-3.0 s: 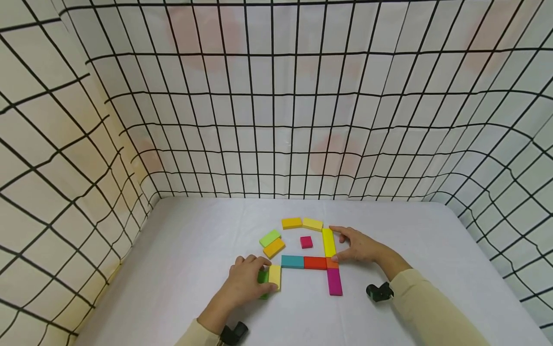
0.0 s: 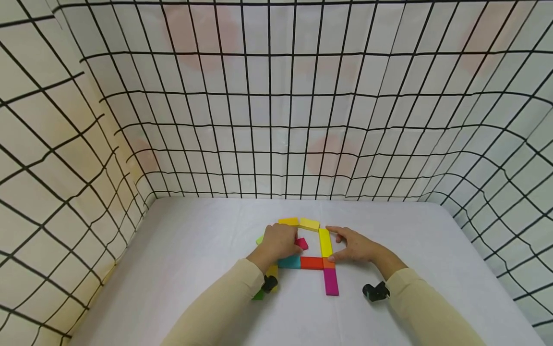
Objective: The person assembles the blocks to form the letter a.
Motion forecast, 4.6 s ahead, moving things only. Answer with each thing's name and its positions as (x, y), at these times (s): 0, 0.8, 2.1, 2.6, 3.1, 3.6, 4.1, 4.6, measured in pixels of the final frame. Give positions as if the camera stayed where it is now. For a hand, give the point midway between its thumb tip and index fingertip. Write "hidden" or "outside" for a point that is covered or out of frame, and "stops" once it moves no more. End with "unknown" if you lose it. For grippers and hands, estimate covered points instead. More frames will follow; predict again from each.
small pink square block: (302, 243) (300, 241) (310, 271) (318, 297) (324, 300) (327, 302) stops
left hand: (303, 247) (301, 248) (310, 276) (318, 301) (324, 305) (328, 307) (328, 308) (324, 300)

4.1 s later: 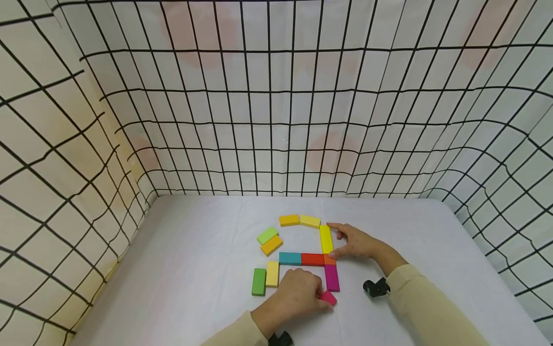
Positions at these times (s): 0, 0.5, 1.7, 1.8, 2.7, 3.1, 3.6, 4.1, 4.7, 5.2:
light green rectangular block: (267, 235) (267, 235) (268, 235) (268, 235) (258, 236) (257, 239) (253, 239) (265, 244) (289, 280) (299, 296)
left hand: (329, 304) (325, 297) (266, 236) (266, 237) (261, 238) (258, 237) (252, 241) (263, 244) (286, 278) (299, 294)

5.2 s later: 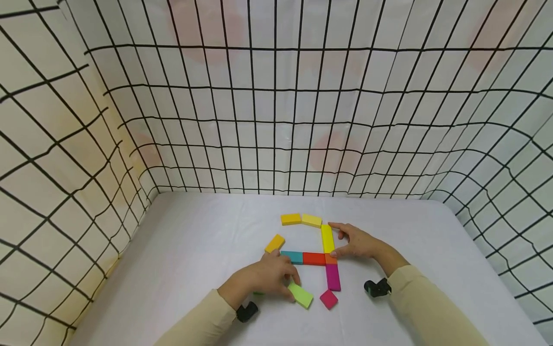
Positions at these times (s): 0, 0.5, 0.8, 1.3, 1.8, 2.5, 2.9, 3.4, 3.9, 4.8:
light green rectangular block: (300, 295) (296, 300) (291, 299) stops
left hand: (299, 292) (296, 298) (291, 299) (292, 301) (290, 298) (285, 260) (275, 247) (266, 241) (267, 240) (282, 250)

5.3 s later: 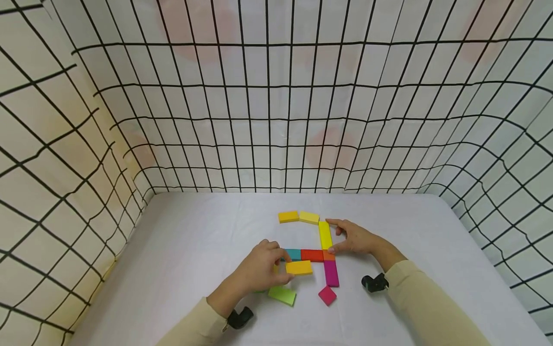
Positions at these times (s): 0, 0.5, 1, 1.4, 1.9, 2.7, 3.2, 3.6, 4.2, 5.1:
orange-yellow rectangular block: (299, 268) (309, 291) (308, 304) stops
green rectangular block: (258, 276) (258, 276) (258, 276) (258, 276) (258, 276) (258, 276) (258, 276) (258, 278) (253, 283) (251, 287)
left hand: (295, 271) (304, 292) (306, 304) (306, 304) (305, 302) (310, 300) (280, 266) (263, 272) (255, 275) (252, 285)

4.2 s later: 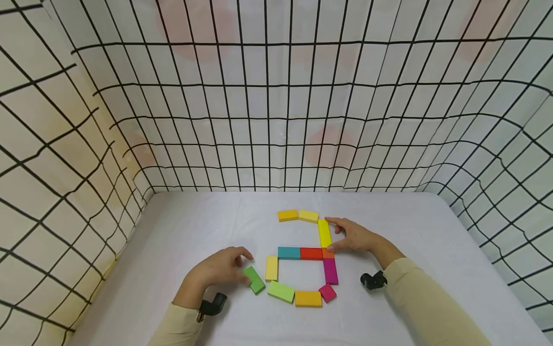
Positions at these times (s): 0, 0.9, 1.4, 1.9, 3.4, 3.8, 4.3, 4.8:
green rectangular block: (254, 280) (252, 284) (262, 284) (287, 291) (350, 311) stops
left hand: (255, 274) (253, 284) (263, 285) (287, 291) (349, 309) (347, 305) stops

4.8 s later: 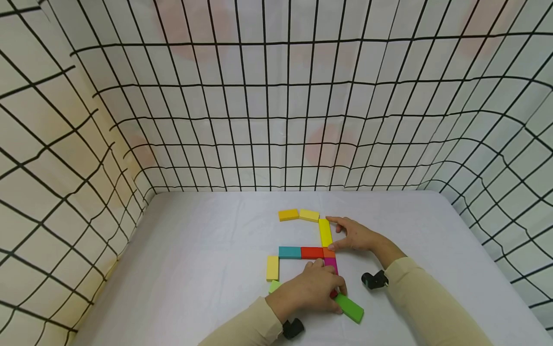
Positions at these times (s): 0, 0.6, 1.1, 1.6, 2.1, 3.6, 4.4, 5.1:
left hand: (347, 304) (325, 268) (339, 294) (337, 295) (340, 279) (330, 293) (323, 301) (349, 304)

